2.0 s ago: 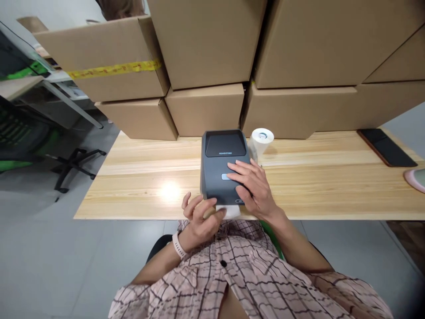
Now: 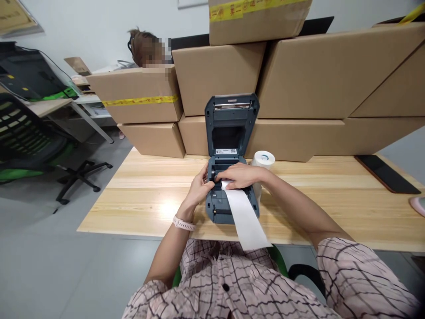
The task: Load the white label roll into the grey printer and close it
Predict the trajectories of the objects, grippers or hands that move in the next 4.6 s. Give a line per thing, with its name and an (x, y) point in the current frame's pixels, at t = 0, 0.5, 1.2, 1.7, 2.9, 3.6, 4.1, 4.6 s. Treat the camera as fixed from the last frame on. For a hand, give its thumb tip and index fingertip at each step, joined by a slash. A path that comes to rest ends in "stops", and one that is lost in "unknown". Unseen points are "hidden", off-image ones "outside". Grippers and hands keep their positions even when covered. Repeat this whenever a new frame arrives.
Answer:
grey label printer: (230, 161) (231, 163) (229, 163) (229, 156) (229, 161) (229, 161) (230, 184) (231, 186)
large white label roll: (263, 162) (263, 162) (260, 161) (226, 174) (228, 177) stops
small white label roll: (228, 184) (286, 178) (278, 181) stops
left hand: (214, 185)/(214, 159) (214, 184)/(214, 160) (214, 184)/(214, 159) (214, 184)/(212, 159) (222, 193)/(214, 170) (236, 225)/(242, 218) (212, 227)/(212, 217) (217, 198)/(203, 176)
right hand: (227, 187)/(216, 182) (283, 184)/(278, 174) (260, 168)/(256, 154) (226, 185)/(221, 169) (231, 242)/(219, 207) (271, 102)/(267, 88) (254, 201)/(238, 183) (246, 215)/(237, 194)

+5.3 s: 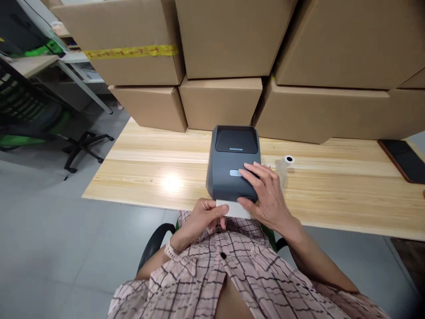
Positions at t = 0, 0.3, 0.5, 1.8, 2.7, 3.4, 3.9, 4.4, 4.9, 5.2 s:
grey label printer: (234, 164) (234, 164) (234, 164) (236, 140) (234, 134) stops
large white label roll: (232, 155) (232, 155) (232, 155) (232, 155) (230, 156) (285, 136) (272, 141) stops
small white label roll: (288, 162) (288, 162) (288, 162) (288, 162) (288, 162) (288, 162) (288, 162) (249, 157) (230, 164) (230, 159)
left hand: (228, 207)/(223, 228) (230, 208)/(222, 225) (229, 208)/(222, 226) (202, 144)/(197, 117) (213, 161)/(217, 141) stops
right hand: (238, 199)/(239, 169) (239, 197)/(233, 173) (234, 193)/(232, 175) (261, 140)/(288, 80) (226, 166)/(214, 136) (281, 139)/(286, 110) (288, 158)/(282, 140) (249, 163)/(239, 148) (228, 168)/(220, 164) (235, 227)/(222, 191)

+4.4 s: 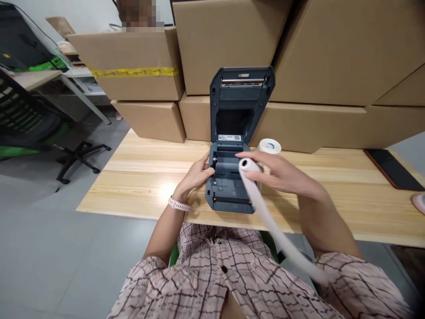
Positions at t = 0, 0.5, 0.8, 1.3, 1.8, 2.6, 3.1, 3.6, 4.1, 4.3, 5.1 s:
grey label printer: (232, 149) (233, 148) (232, 148) (232, 149) (233, 149) (233, 148) (233, 152) (231, 176) stops
small white label roll: (248, 167) (229, 174) (229, 169) (228, 170) (228, 170) (230, 171) (230, 171) hidden hidden hidden hidden
left hand: (214, 172)/(217, 151) (213, 172)/(217, 152) (214, 172)/(218, 153) (220, 170)/(217, 152) (223, 169)/(217, 151) (222, 163)/(218, 151) (204, 149)/(209, 150) (222, 186)/(206, 163) (209, 210)/(204, 189) (224, 228)/(222, 221) (201, 206)/(204, 190)
right hand: (248, 174)/(238, 159) (227, 178)/(220, 174) (236, 239)/(223, 202) (239, 212)/(224, 206) (239, 215)/(224, 206) (261, 214)/(248, 181) (288, 69)/(255, 79) (250, 193)/(235, 181) (251, 192)/(236, 182) (250, 192)/(236, 183) (236, 209)/(234, 184)

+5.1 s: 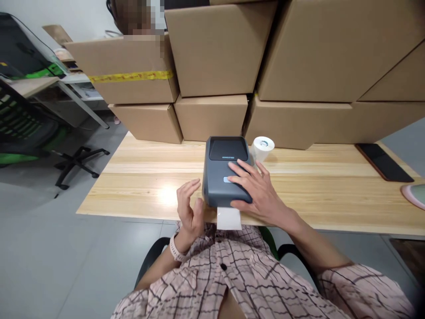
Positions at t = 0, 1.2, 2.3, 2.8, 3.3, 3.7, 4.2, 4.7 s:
grey label printer: (226, 171) (227, 144) (228, 147) (228, 147) (222, 144) (226, 144) (226, 148) (227, 147)
large white label roll: (262, 148) (262, 148) (262, 148) (263, 150) (240, 147) (224, 162) stops
small white label roll: hidden (226, 170) (286, 166) (281, 167) stops
left hand: (197, 203)/(199, 187) (219, 167)/(213, 148) (211, 170)/(213, 149) (212, 170)/(215, 148) (213, 169)/(217, 149) (212, 171)/(215, 150) (212, 170)/(215, 150) (212, 168)/(209, 150)
right hand: (231, 205)/(229, 181) (225, 163)/(224, 164) (282, 172)/(280, 164) (263, 159)/(257, 142) (242, 162)/(233, 143) (221, 176)/(217, 159) (224, 199)/(214, 185) (221, 222)/(214, 194)

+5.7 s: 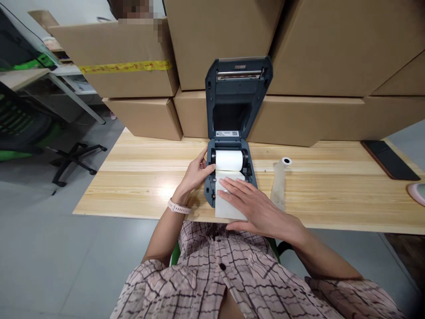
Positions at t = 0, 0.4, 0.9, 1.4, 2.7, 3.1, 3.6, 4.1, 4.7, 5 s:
grey label printer: (230, 144) (229, 144) (230, 145) (231, 143) (228, 170) (228, 170) (228, 170) (231, 171) (232, 146) (230, 143)
left hand: (216, 164)/(210, 146) (216, 165)/(210, 146) (216, 163)/(210, 146) (208, 151)/(211, 148) (228, 215)/(214, 197) (223, 212)/(230, 215) (219, 216)/(219, 204) (206, 199)/(202, 176) (205, 145)/(199, 126) (216, 166)/(208, 146)
right hand: (226, 229)/(216, 192) (225, 229)/(215, 193) (231, 235)/(216, 193) (295, 48)/(259, 63) (244, 190)/(234, 176) (248, 195)/(230, 180) (233, 210)/(231, 181) (249, 213)/(258, 177) (257, 110)/(269, 59) (245, 82)/(260, 39)

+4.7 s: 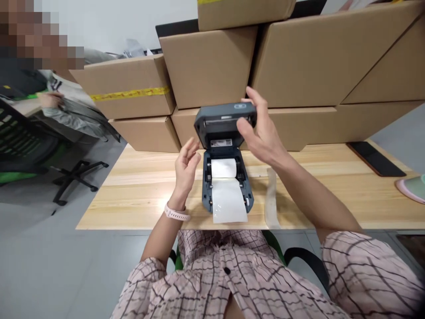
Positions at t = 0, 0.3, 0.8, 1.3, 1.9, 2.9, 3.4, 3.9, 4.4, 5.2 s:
large white label roll: (224, 168) (224, 168) (222, 168) (269, 146) (255, 152) stops
small white label roll: (271, 171) (271, 171) (271, 171) (271, 171) (271, 171) (222, 177) stops
left hand: (200, 154)/(195, 138) (213, 173)/(205, 156) (208, 176)/(206, 158) (207, 177)/(207, 157) (208, 177)/(206, 158) (208, 177)/(206, 158) (208, 176)/(207, 158) (213, 174)/(205, 158) (214, 173)/(206, 158) (203, 163)/(207, 159)
right hand: (239, 123)/(245, 84) (229, 102)/(238, 69) (220, 177)/(206, 152) (265, 162)/(252, 121) (264, 157)/(262, 135) (219, 177)/(211, 170) (233, 232)/(217, 198) (241, 208)/(221, 208) (240, 210)/(221, 208) unknown

